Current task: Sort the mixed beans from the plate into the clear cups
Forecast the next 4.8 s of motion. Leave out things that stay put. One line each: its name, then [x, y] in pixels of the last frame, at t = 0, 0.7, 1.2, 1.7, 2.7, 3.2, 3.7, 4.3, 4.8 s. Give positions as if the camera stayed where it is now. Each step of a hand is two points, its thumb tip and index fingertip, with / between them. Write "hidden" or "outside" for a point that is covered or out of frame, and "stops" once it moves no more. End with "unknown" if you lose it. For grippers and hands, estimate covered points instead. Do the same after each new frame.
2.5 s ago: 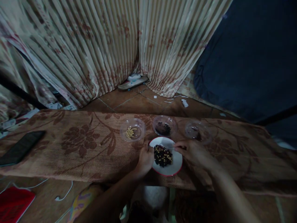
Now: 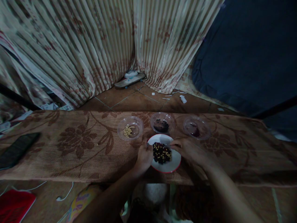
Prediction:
metal tweezers: [168, 146] [170, 144] [141, 125] [168, 139] [170, 143] [169, 144] [169, 143] [170, 143] [143, 126]
right hand: [172, 147]/[171, 151] [173, 145]/[171, 147] [147, 125]/[145, 125] [172, 138]/[169, 138] [173, 144]/[172, 146] [173, 144]/[172, 146] [173, 144]/[171, 146] [173, 144]/[172, 146] [149, 127]/[147, 127]

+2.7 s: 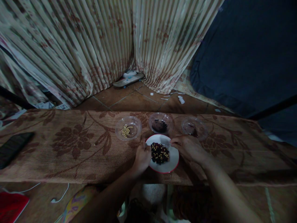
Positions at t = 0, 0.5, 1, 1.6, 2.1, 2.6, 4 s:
metal tweezers: [168, 144] [167, 144] [167, 144] [168, 143] [141, 126] [168, 143] [167, 146]
right hand: [171, 144]/[170, 147] [171, 144]/[170, 146] [171, 144]/[169, 146] [171, 144]/[170, 147] [147, 128]/[145, 128] [170, 143]/[167, 143] [172, 147]/[170, 150]

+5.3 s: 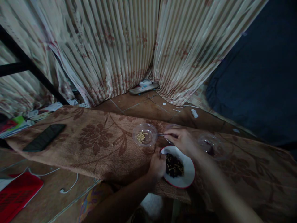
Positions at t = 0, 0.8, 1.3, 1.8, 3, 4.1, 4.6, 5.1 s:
metal tweezers: [161, 134] [184, 156] [180, 157] [180, 156] [173, 140] [178, 155] stops
right hand: [166, 135]/[163, 135] [188, 159]/[185, 161] [184, 158]/[181, 160] [183, 158]/[181, 161] [177, 142]/[173, 141] [182, 156]/[181, 160] stops

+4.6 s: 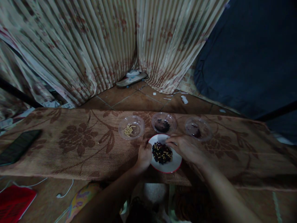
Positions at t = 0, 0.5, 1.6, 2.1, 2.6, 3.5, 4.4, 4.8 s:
metal tweezers: [164, 144] [164, 144] [148, 129] [166, 138] [165, 144] [165, 144] [162, 133] [147, 128]
right hand: [168, 144]/[166, 147] [168, 144]/[166, 147] [153, 129]/[150, 130] [168, 139]/[165, 138] [168, 144]/[166, 148] [167, 145]/[165, 148] [168, 136]/[164, 136] [152, 129]/[149, 128]

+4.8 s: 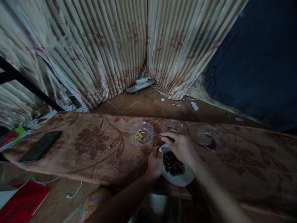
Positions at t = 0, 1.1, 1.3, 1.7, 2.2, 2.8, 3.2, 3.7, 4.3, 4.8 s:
metal tweezers: [158, 135] [175, 152] [175, 152] [175, 152] [174, 152] [175, 152] [175, 152] [175, 152] [175, 152] [178, 150]
right hand: [164, 137]/[160, 135] [179, 152]/[175, 154] [179, 152]/[175, 154] [178, 152]/[175, 154] [179, 152]/[176, 154] [178, 153]/[176, 154] [179, 153]/[176, 155] [179, 153]/[176, 155] [179, 153]/[176, 156] [182, 151]/[179, 153]

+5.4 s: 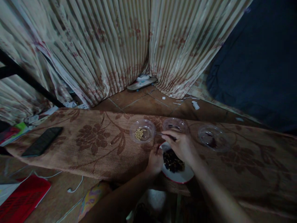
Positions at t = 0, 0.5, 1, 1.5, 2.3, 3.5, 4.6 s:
metal tweezers: [159, 134] [178, 151] [177, 152] [177, 152] [177, 152] [159, 130] [175, 150]
right hand: [165, 136]/[161, 134] [182, 152]/[179, 153] [181, 153]/[178, 154] [181, 152]/[179, 155] [181, 153]/[178, 155] [164, 132]/[161, 130] [180, 151]/[176, 152]

